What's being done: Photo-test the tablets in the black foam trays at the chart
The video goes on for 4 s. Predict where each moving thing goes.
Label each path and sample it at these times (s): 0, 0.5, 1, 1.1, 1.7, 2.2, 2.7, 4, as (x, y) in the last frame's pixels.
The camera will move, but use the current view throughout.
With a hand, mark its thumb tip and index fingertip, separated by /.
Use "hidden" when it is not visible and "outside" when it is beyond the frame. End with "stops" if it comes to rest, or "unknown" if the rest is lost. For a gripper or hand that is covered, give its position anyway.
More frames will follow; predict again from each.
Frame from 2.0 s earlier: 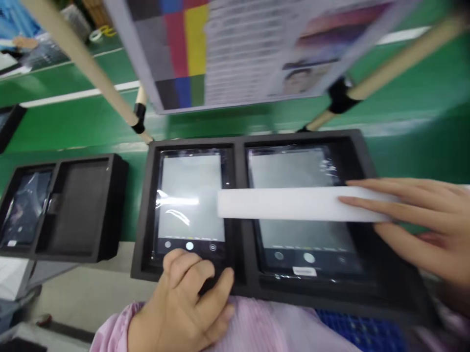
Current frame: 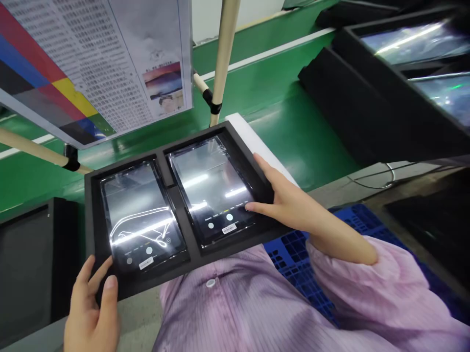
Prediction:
black tablet: (138, 217) (136, 221) (115, 191) (119, 192) (127, 185) (123, 194) (132, 235) (144, 300)
black tablet: (211, 188) (211, 188) (211, 188) (211, 188) (211, 188) (211, 188) (211, 188) (227, 199)
right hand: (244, 201)/(253, 155) (219, 200)/(210, 175) (176, 204)/(152, 183) (170, 197)/(149, 192) (166, 195)/(157, 199) (174, 194)/(153, 187) (151, 233)/(140, 120) (247, 198)/(244, 143)

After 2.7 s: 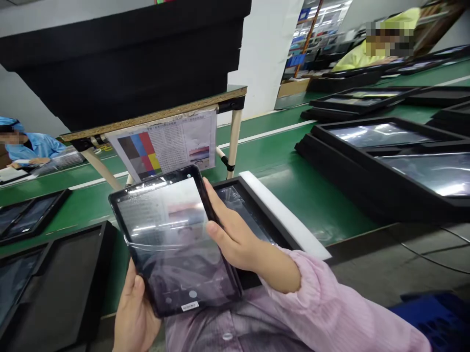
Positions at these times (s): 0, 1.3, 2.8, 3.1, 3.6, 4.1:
black tablet: (176, 242) (186, 283) stops
black tablet: (242, 210) (242, 225) (169, 213) (169, 218) (199, 237) (234, 230)
left hand: (136, 270)/(130, 250) (167, 271)/(166, 247) (185, 258)/(124, 242) (153, 262)/(125, 241) (155, 259)/(145, 236) (200, 230)/(200, 219)
right hand: (205, 221)/(204, 176) (253, 222)/(251, 192) (206, 206)/(191, 214) (210, 207)/(191, 214) (234, 216)/(228, 167) (267, 170)/(245, 174)

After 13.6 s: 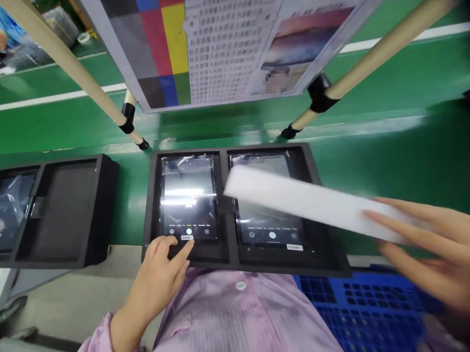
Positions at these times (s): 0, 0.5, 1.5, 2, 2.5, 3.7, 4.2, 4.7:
white foam strip: (323, 203) (294, 199) (339, 202) (395, 219) (374, 176) (385, 197) stops
black tablet: (189, 198) (189, 198) (189, 198) (189, 198) (189, 198) (190, 208) (186, 172) (204, 168)
left hand: (180, 259)/(191, 244) (182, 250)/(188, 234) (261, 258)/(274, 242) (225, 260)/(232, 245) (200, 254)/(204, 235) (161, 241)/(159, 212) (159, 285)/(126, 229) (208, 246)/(112, 232)
right hand: (358, 232)/(337, 212) (314, 204)/(300, 199) (376, 209)/(344, 200) (425, 233)/(392, 218) (365, 201)/(382, 192) (266, 227)/(256, 200) (324, 227)/(255, 195) (308, 218)/(251, 201)

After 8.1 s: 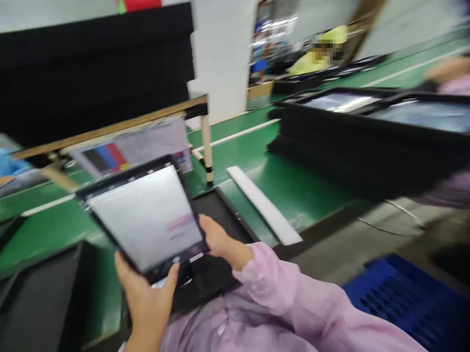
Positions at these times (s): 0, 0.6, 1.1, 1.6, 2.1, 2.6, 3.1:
black tablet: (143, 220) (157, 214) (155, 213) (152, 217) (172, 242) (204, 237) (213, 235)
left hand: (173, 260)/(124, 245) (168, 263)/(108, 261) (164, 264)/(101, 265) (157, 271)/(102, 265) (133, 262)/(134, 244) (177, 240)/(173, 231) (172, 254)/(165, 237)

